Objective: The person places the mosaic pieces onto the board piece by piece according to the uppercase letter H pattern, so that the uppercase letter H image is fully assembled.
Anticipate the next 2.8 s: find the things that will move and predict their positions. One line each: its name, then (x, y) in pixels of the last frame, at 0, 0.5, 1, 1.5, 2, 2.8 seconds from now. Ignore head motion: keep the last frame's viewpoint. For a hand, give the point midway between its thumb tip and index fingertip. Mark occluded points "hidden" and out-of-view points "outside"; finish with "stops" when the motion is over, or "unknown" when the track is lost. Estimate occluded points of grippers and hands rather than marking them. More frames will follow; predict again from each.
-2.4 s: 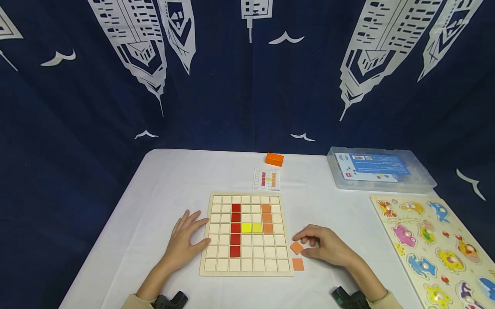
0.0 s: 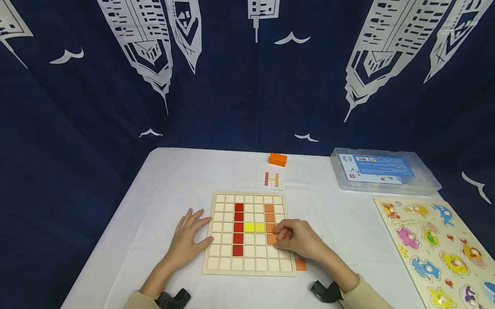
right hand: (281, 241) (303, 246) (310, 255) (308, 260) (307, 266) unknown

